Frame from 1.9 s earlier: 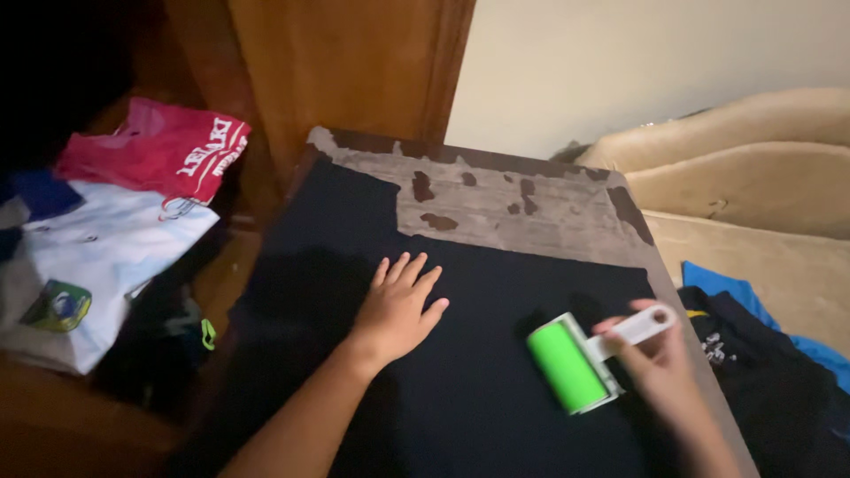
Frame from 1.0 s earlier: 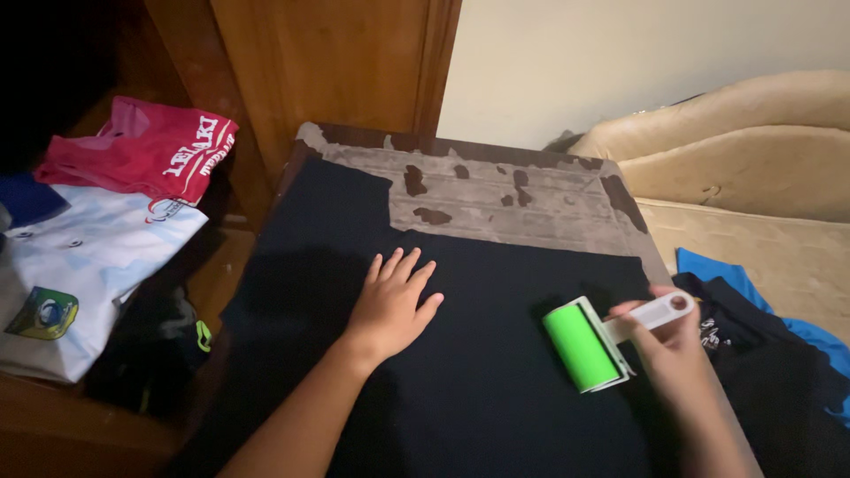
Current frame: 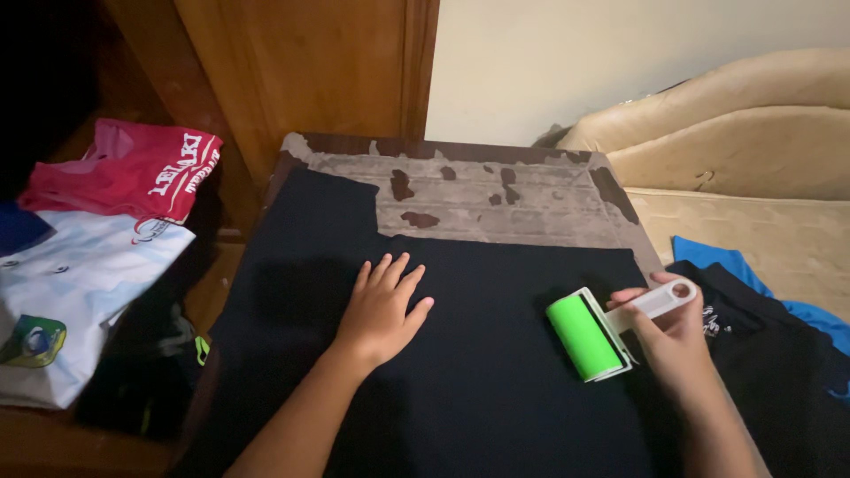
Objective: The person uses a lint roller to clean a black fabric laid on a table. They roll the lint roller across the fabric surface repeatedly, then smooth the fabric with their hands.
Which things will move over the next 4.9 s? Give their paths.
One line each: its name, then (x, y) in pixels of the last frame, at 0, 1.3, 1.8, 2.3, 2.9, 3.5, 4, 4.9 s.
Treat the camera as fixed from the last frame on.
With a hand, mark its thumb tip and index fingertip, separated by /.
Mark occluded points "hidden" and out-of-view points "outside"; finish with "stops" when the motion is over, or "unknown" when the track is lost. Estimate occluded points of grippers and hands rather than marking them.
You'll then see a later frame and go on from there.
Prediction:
green lint roller with white handle: (595, 332) (568, 332) (572, 329) (479, 374) (603, 389) (540, 424) (545, 440) (566, 434)
left hand: (428, 301)/(416, 266) (424, 311)/(415, 273) (345, 387)/(318, 326) (348, 383)/(321, 329) (350, 446)/(341, 395) (390, 438)/(391, 430) (373, 434)/(365, 440) outside/(363, 441)
right hand: (631, 308)/(655, 276) (596, 306)/(605, 278) (603, 305)/(621, 274) (505, 353)/(528, 316) (643, 380)/(693, 363) (565, 441)/(600, 430) (569, 471)/(594, 455) (606, 454)/(631, 437)

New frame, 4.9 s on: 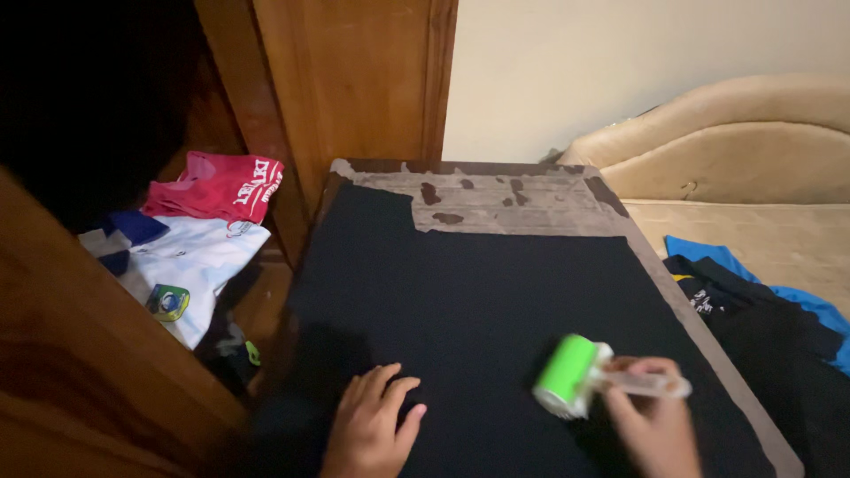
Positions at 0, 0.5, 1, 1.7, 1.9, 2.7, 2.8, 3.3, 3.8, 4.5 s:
green lint roller with white handle: (579, 377) (490, 325) (470, 343) (402, 394) (436, 343) (376, 372) (386, 336) (353, 411) (358, 343) (326, 406)
left hand: (422, 409)/(413, 375) (507, 374)/(473, 315) (461, 354)/(447, 342) (377, 426)/(367, 414) (422, 358)/(407, 348) (370, 409)/(351, 396) (388, 377)/(358, 357) (352, 435)/(331, 420) (364, 366)/(341, 362) (325, 433)/(298, 435)
right hand: (614, 388)/(633, 373) (485, 342)/(503, 335) (493, 395)/(514, 352) (531, 377)/(542, 350) (530, 378)/(541, 351) (533, 381)/(543, 353) (531, 383)/(543, 357) (530, 385)/(536, 361) (414, 387)/(414, 369) (426, 434)/(424, 440)

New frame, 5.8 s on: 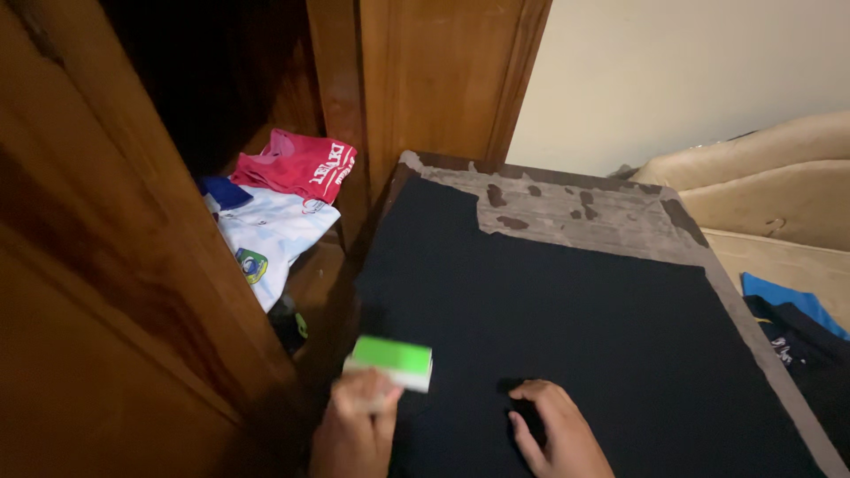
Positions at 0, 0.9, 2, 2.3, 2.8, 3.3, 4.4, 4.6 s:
green lint roller with white handle: (389, 365) (380, 422) (386, 377) (386, 386) (424, 284) (373, 412) (381, 325) (350, 388)
left hand: (392, 396)/(373, 389) (392, 432)/(364, 426) (393, 407)/(374, 395) (392, 417)/(370, 408) (425, 278)/(406, 273) (382, 431)/(356, 427) (377, 329)/(357, 321) (330, 399)/(317, 389)

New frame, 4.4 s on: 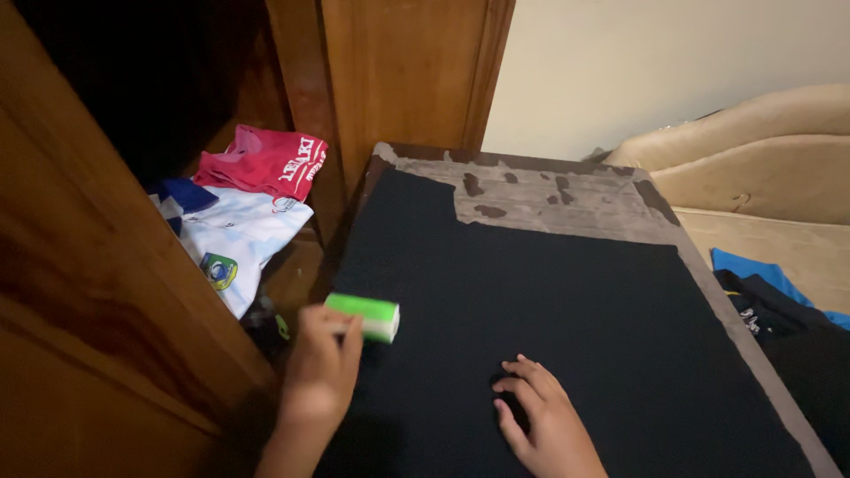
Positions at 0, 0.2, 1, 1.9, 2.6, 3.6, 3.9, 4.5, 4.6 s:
green lint roller with white handle: (361, 319) (331, 385) (419, 319) (521, 316) (498, 342) (499, 280) stops
black fabric shirt: (505, 340) (505, 340) (505, 340) (505, 340) (505, 340) (500, 347) (498, 337) (492, 313) (491, 313)
left hand: (356, 324)/(335, 317) (310, 398)/(296, 389) (397, 286)/(386, 284) (504, 296)/(493, 293) (464, 381)/(473, 345) (459, 250)/(436, 224) (459, 240)/(437, 214) (459, 214)/(439, 190) (458, 214)/(438, 191)
right hand: (498, 405)/(494, 387) (498, 404)/(494, 385) (534, 391)/(532, 369) (604, 395)/(600, 376) (608, 395)/(605, 370) (580, 283)/(598, 256) (577, 272)/(595, 245) (570, 244)/(587, 221) (571, 245)/(588, 222)

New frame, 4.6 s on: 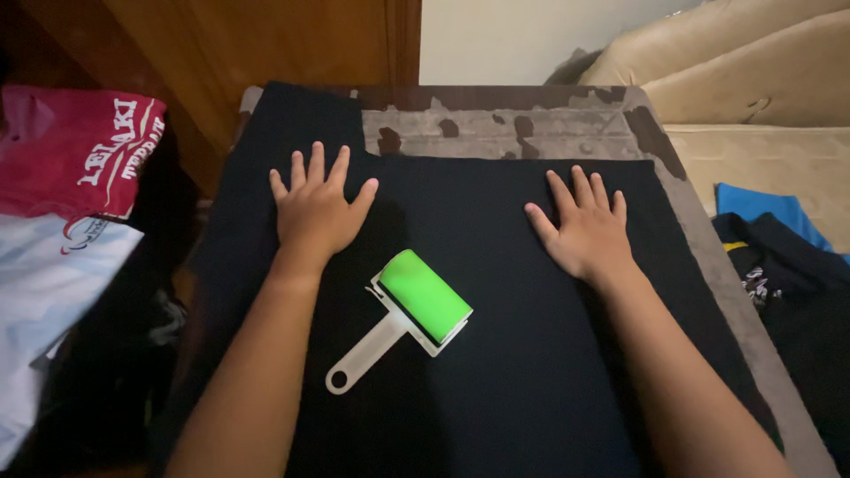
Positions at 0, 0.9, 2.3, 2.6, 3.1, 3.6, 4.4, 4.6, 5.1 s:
green lint roller with white handle: (416, 307) (416, 307) (428, 308) (549, 387) (704, 464) (713, 327) outside (739, 436) (746, 464)
left hand: (373, 184)/(344, 150) (319, 394)/(291, 336) (398, 373)/(382, 359) (532, 441)/(505, 419) outside (554, 350)/(536, 300) (555, 353)/(544, 311) (599, 429)/(587, 363) outside/(609, 413)
right hand: (531, 210)/(555, 172) (576, 437)/(585, 367) (617, 475)/(622, 431) outside/(610, 448) outside/(728, 452) (734, 353)/(751, 351) outside outside outside

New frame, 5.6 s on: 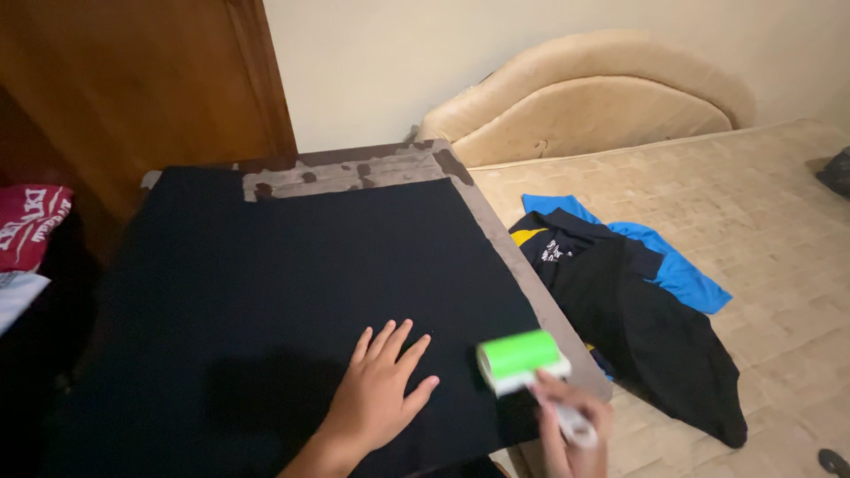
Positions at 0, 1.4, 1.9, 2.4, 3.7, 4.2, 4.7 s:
green lint roller with white handle: (526, 365) (513, 383) (487, 382) (498, 389) (503, 406) (453, 304) (505, 403)
left hand: (435, 380)/(424, 336) (397, 382)/(384, 352) (360, 405)/(352, 369) (357, 406)/(349, 372) (403, 446)/(374, 381) (410, 452)/(380, 375) (411, 456)/(378, 378)
right hand: (551, 404)/(564, 394) (563, 398)/(558, 382) (554, 368)/(549, 357) (560, 367)/(561, 355) (535, 428)/(537, 420) (464, 326)/(482, 319) (528, 427)/(544, 417)

